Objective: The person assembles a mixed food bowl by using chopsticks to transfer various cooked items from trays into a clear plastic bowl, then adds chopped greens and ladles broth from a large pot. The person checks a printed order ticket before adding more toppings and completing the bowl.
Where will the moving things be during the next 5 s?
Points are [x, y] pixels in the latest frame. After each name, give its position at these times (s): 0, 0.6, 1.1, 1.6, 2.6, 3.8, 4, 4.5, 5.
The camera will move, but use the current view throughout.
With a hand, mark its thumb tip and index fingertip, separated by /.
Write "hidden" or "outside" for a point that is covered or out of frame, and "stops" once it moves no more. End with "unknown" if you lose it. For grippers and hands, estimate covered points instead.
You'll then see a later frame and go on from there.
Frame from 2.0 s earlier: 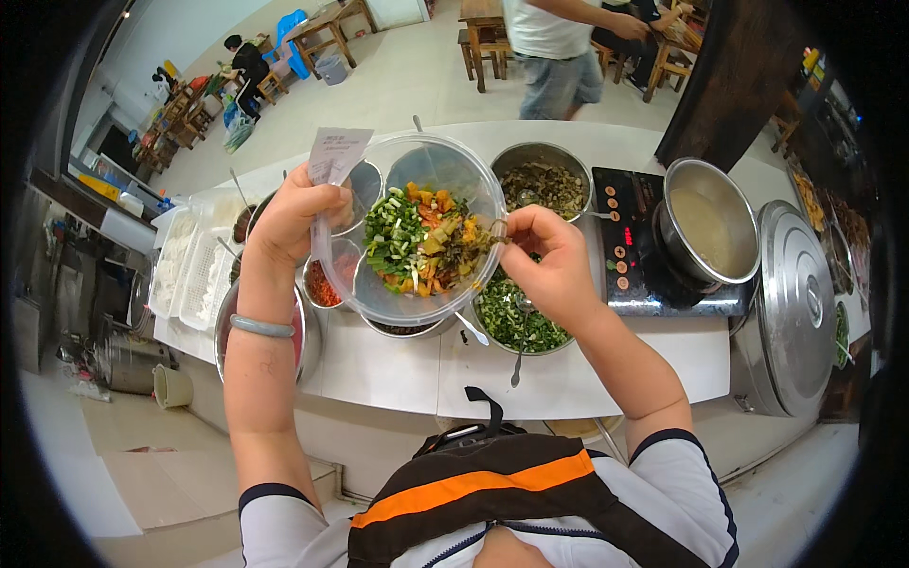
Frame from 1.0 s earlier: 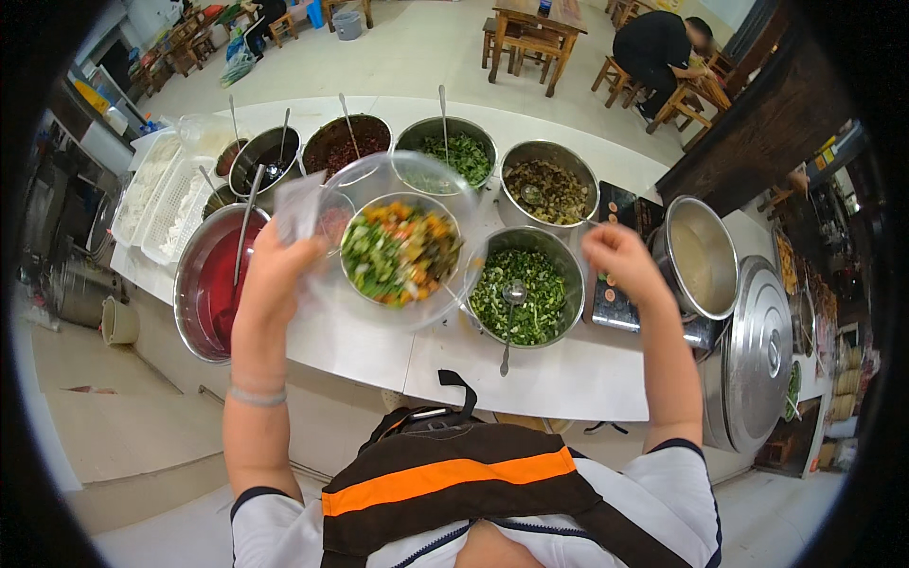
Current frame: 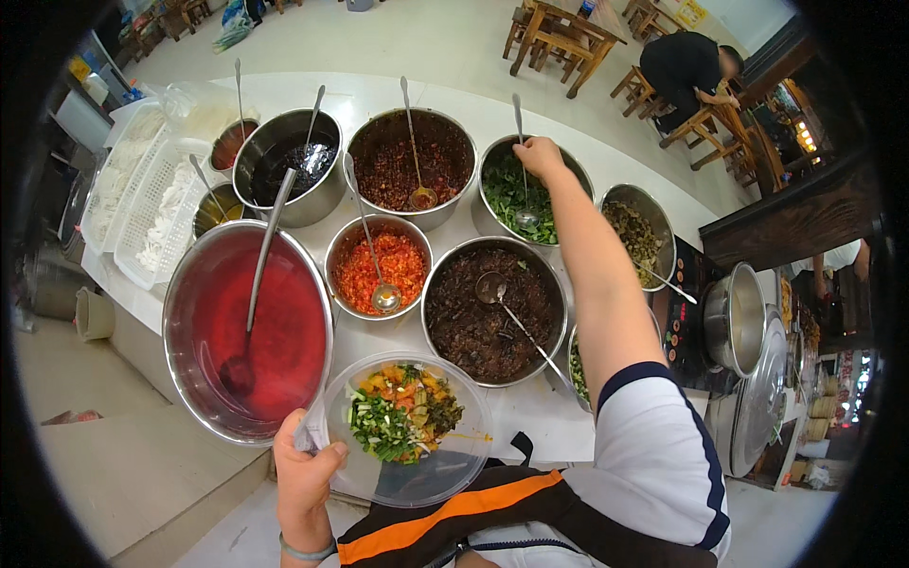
clear plastic bowl: [403, 426] [427, 407] [407, 399] [394, 365] [435, 203] [452, 196] [453, 195] [457, 190] [448, 181]
printed paper order ticket: [313, 429] [332, 399] [307, 398] [289, 366] [335, 209] [361, 199] [362, 197] [364, 188] [360, 173]
small long-handled metal ladle: [523, 162] [551, 235] [542, 257] [574, 239] [611, 261] [600, 259] stops
left hand: [340, 446]/[324, 431] [358, 422]/[348, 393] [337, 421]/[327, 379] [322, 392]/[309, 347] [362, 205]/[357, 169] [383, 193]/[384, 156] [382, 190]/[382, 152] [391, 182]/[392, 144] [383, 174]/[385, 139]
right hand: [514, 147]/[523, 156] [544, 222]/[546, 220] [547, 243]/[553, 245] [576, 217]/[566, 228] [594, 237]/[580, 241] [587, 239]/[568, 242] [583, 238]/[566, 245] [581, 236]/[563, 244] [584, 233]/[567, 237]

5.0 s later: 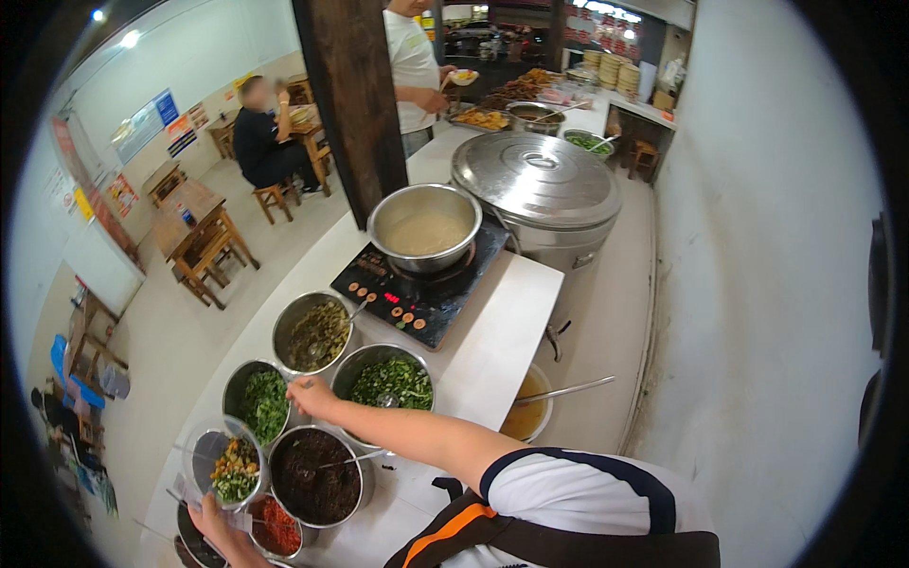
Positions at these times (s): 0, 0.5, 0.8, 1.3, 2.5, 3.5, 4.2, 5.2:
clear plastic bowl: [226, 463] [225, 453] [217, 458] [212, 446] [219, 432] [243, 515] [234, 498] [235, 467]
printed paper order ticket: [206, 504] [218, 492] [211, 495] [199, 479] [206, 468] [226, 562] [217, 540] [219, 507]
small long-handled metal ladle: [288, 398] [295, 380] [295, 380] [280, 364] [240, 398] [270, 408] [273, 381] [264, 376]
left hand: [208, 495]/[194, 482] [213, 484]/[207, 481] [208, 485]/[201, 481] [197, 470]/[193, 467] [207, 458]/[202, 458] [236, 555]/[219, 546] [226, 534]/[211, 524] [225, 498]/[214, 491]
right hand: [288, 385]/[289, 398] [294, 360]/[295, 370] [293, 355]/[294, 367] [283, 341]/[283, 352] [254, 394]/[259, 398] [262, 411]/[269, 409] [271, 366]/[276, 377] [274, 375]/[276, 381]

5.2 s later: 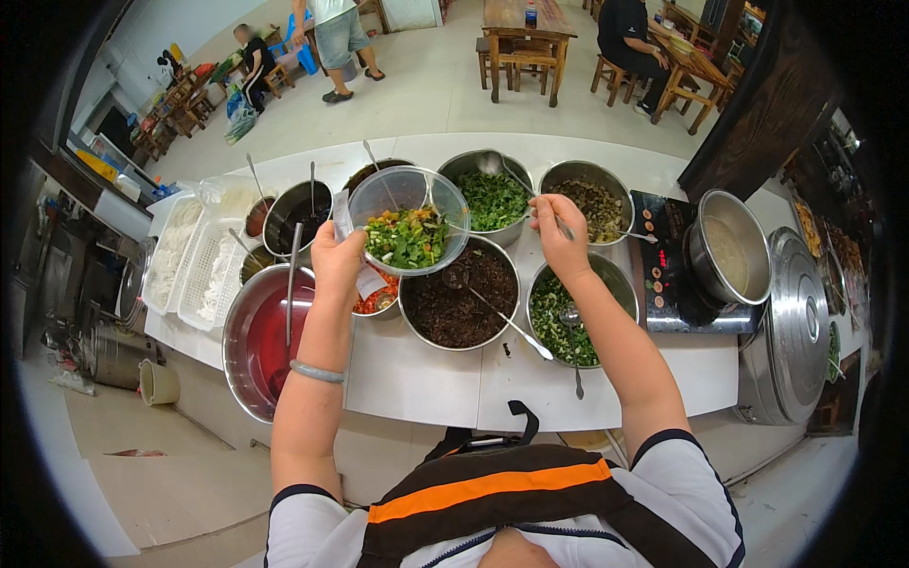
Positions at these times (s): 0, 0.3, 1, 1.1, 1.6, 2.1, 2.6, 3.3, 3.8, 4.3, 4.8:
clear plastic bowl: [408, 223] [413, 250] [413, 390] [417, 397] [416, 411] [416, 403] [418, 392] [406, 380] [397, 385] stops
printed paper order ticket: [348, 234] [344, 262] [351, 413] [361, 423] [359, 426] [359, 409] [368, 403] [379, 426] [374, 430] stops
small long-handled metal ladle: [528, 193] [505, 229] [516, 216] stops
left hand: [364, 235]/[360, 219] [359, 262]/[353, 249] [368, 412]/[356, 391] [376, 419]/[364, 397] [377, 433]/[364, 410] [372, 415]/[367, 394] [380, 399]/[377, 385] [384, 414]/[378, 403] [375, 414]/[371, 408] stops
right hand: [540, 203]/[533, 208] [522, 215]/[519, 215] [545, 323]/[551, 284] [534, 345]/[536, 300] [522, 349]/[516, 333] [505, 361]/[509, 340] [576, 435]/[581, 423] [672, 329]/[666, 315] [665, 315]/[657, 302] stops

